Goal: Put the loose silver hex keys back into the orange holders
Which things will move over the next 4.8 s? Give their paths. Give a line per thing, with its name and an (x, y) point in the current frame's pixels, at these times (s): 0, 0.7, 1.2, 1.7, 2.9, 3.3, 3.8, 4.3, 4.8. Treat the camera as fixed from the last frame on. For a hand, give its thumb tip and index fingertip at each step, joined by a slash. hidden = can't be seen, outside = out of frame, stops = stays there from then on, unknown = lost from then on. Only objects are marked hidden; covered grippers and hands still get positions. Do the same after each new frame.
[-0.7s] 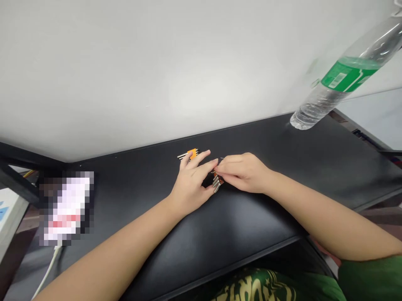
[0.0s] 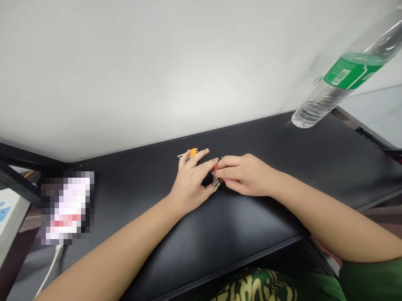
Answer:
orange hex key holder: (215, 173) (210, 165) (211, 168) (213, 171) (219, 176) (214, 174) (230, 156) (235, 145) (237, 146)
orange hex key holder: (193, 152) (193, 152) (193, 152) (193, 152) (193, 152) (193, 152) (194, 157) (202, 162) (211, 168)
small silver hex key: hidden (230, 162) (218, 166) (218, 167) hidden hidden hidden hidden hidden
bunch of silver hex keys: (184, 156) (184, 156) (184, 156) (184, 156) (184, 156) (184, 156) (191, 161) (198, 166) (216, 168)
left hand: (214, 178)/(219, 163) (212, 172)/(213, 156) (210, 172)/(215, 158) (211, 174)/(217, 161) (219, 180)/(217, 157) (212, 176)/(221, 162) (201, 164)/(198, 146) (206, 169)/(204, 155) (217, 176)/(213, 161)
right hand: (225, 177)/(216, 179) (240, 162)/(238, 166) (229, 173)/(223, 172) (220, 170)/(223, 165) (214, 169)/(219, 166) (212, 165)/(210, 168) (225, 156)/(227, 160) (229, 148)/(227, 145) (210, 154)/(219, 169)

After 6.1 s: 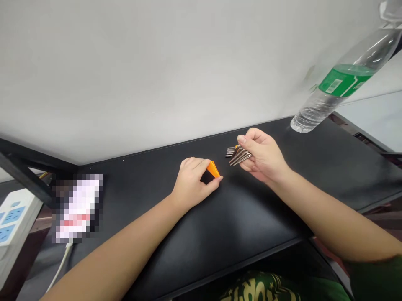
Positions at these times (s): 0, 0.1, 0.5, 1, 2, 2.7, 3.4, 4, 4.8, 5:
bunch of silver hex keys: (241, 155) (243, 164) (239, 167) (236, 170) (236, 170) (232, 171) (238, 171) stops
left hand: (219, 177)/(214, 167) (217, 174)/(213, 164) (216, 173)/(212, 163) (216, 173)/(212, 163) (217, 174)/(213, 163) (218, 174)/(213, 163) (216, 174)/(213, 161) (214, 174)/(213, 159) (219, 179)/(217, 164) (219, 178)/(216, 164)
right hand: (237, 135)/(249, 147) (228, 154)/(243, 157) (219, 168)/(227, 171) (241, 156)/(239, 159) (244, 161)/(245, 163) (238, 171)/(240, 176) (234, 164)/(232, 168) (235, 160)/(234, 164) (226, 156)/(225, 156) (227, 160)/(227, 160)

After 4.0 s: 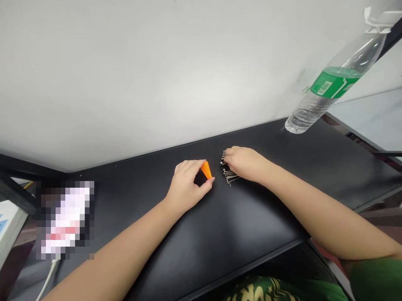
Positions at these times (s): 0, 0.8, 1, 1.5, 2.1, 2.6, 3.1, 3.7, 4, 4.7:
orange hex key holder: (207, 171) (210, 174) (211, 174) (212, 175) (212, 175) (211, 175) (210, 175) (208, 173) (209, 174) (213, 179)
largest silver hex key: hidden (219, 161) (220, 162) (219, 162) (213, 162) (208, 163) (206, 163) (204, 162) (205, 163) (210, 166)
left hand: (210, 178)/(208, 163) (215, 183)/(213, 168) (215, 182)/(212, 168) (216, 184)/(214, 169) (216, 184)/(215, 170) (216, 183)/(213, 169) (215, 182)/(212, 169) (214, 180)/(210, 169) (214, 181)/(210, 169) (217, 185)/(214, 178)
right hand: (231, 163)/(231, 167) (221, 161)/(220, 160) (222, 164)/(222, 164) (222, 163)/(224, 164) (217, 166)/(220, 168) (229, 164)/(224, 165) (230, 164)/(225, 169) (234, 160)/(235, 165) (232, 165)/(235, 169) (223, 168)/(224, 169)

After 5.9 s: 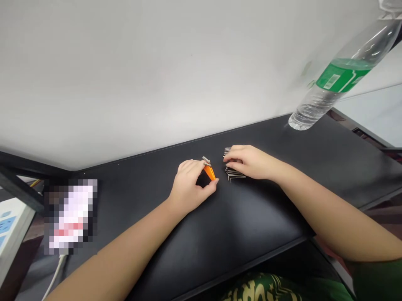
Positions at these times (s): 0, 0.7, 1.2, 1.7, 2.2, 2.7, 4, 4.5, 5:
orange hex key holder: (210, 172) (211, 173) (211, 173) (212, 174) (212, 175) (210, 175) (212, 175) (210, 174) (215, 181)
largest silver hex key: (206, 159) (207, 160) (207, 160) (208, 161) (209, 162) (206, 163) (207, 161) (205, 160) (213, 166)
long silver hex key: (207, 163) (207, 163) (208, 164) (208, 165) (209, 165) (207, 166) (208, 166) (206, 164) (213, 169)
medium silver hex key: hidden hidden (237, 164) (221, 166) (219, 167) (215, 169) (211, 173) (209, 172) (214, 177)
medium silver hex key: hidden hidden hidden hidden hidden hidden hidden (231, 154) (226, 164)
left hand: (214, 178)/(211, 168) (215, 179)/(211, 168) (215, 180)/(211, 169) (216, 181)/(212, 170) (216, 181)/(212, 174) (216, 181)/(212, 174) (217, 182)/(210, 177) (216, 180)/(210, 172) (220, 188)/(219, 178)
right hand: (227, 164)/(224, 166) (229, 165)/(225, 170) (234, 154)/(231, 155) (227, 160)/(229, 163) (224, 161)/(226, 167) (222, 167)/(224, 172) (225, 173)/(225, 172) (232, 143)/(238, 150) (223, 149)/(227, 157)

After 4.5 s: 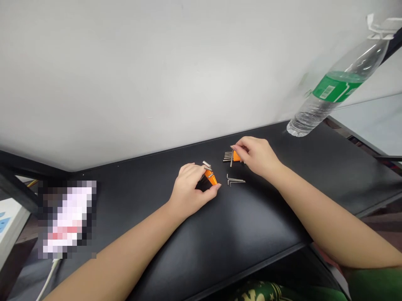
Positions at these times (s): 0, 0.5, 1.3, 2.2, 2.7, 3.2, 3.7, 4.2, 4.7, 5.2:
orange hex key holder: (211, 177) (216, 185) (212, 179) stops
largest silver hex key: (207, 164) (215, 170) (208, 165) (211, 168) (212, 166) (210, 166) stops
long silver hex key: (207, 167) (214, 173) (208, 168) hidden hidden hidden hidden hidden hidden hidden
medium silver hex key: (232, 158) (228, 168) (221, 175) (216, 179) hidden hidden hidden hidden hidden hidden
thin silver hex key: hidden hidden hidden hidden hidden hidden (231, 178) (223, 174) (221, 177) (220, 177)
left hand: (217, 183)/(211, 176) (221, 192)/(220, 182) (218, 185)/(213, 179) (220, 187)/(215, 183) (218, 186)/(214, 183) (219, 185)/(209, 184) (219, 186)/(209, 184) (219, 187)/(214, 181) stops
right hand: (233, 148)/(238, 155) (224, 154)/(229, 161) (224, 160)/(227, 165) (220, 183)/(215, 182) (214, 178)/(223, 177) (237, 177)/(236, 179) (240, 182)/(240, 182) (224, 177)/(220, 174) (226, 174)/(225, 178) (226, 175)/(225, 179)

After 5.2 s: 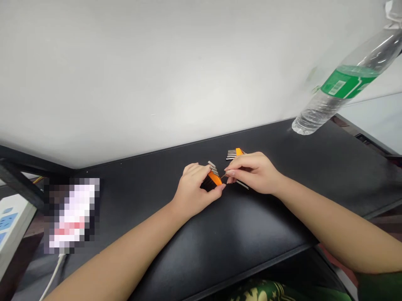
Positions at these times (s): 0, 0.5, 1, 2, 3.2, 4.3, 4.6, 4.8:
thin silver hex key: (242, 185) (242, 185) (242, 185) (236, 183) (217, 174) hidden hidden hidden
right hand: (229, 173)/(228, 178) (225, 181)/(224, 186) (244, 170)/(248, 174) (242, 186)/(242, 188) (227, 171)/(227, 171) (224, 180)/(225, 186) (229, 169)/(238, 179) (242, 167)/(242, 169)

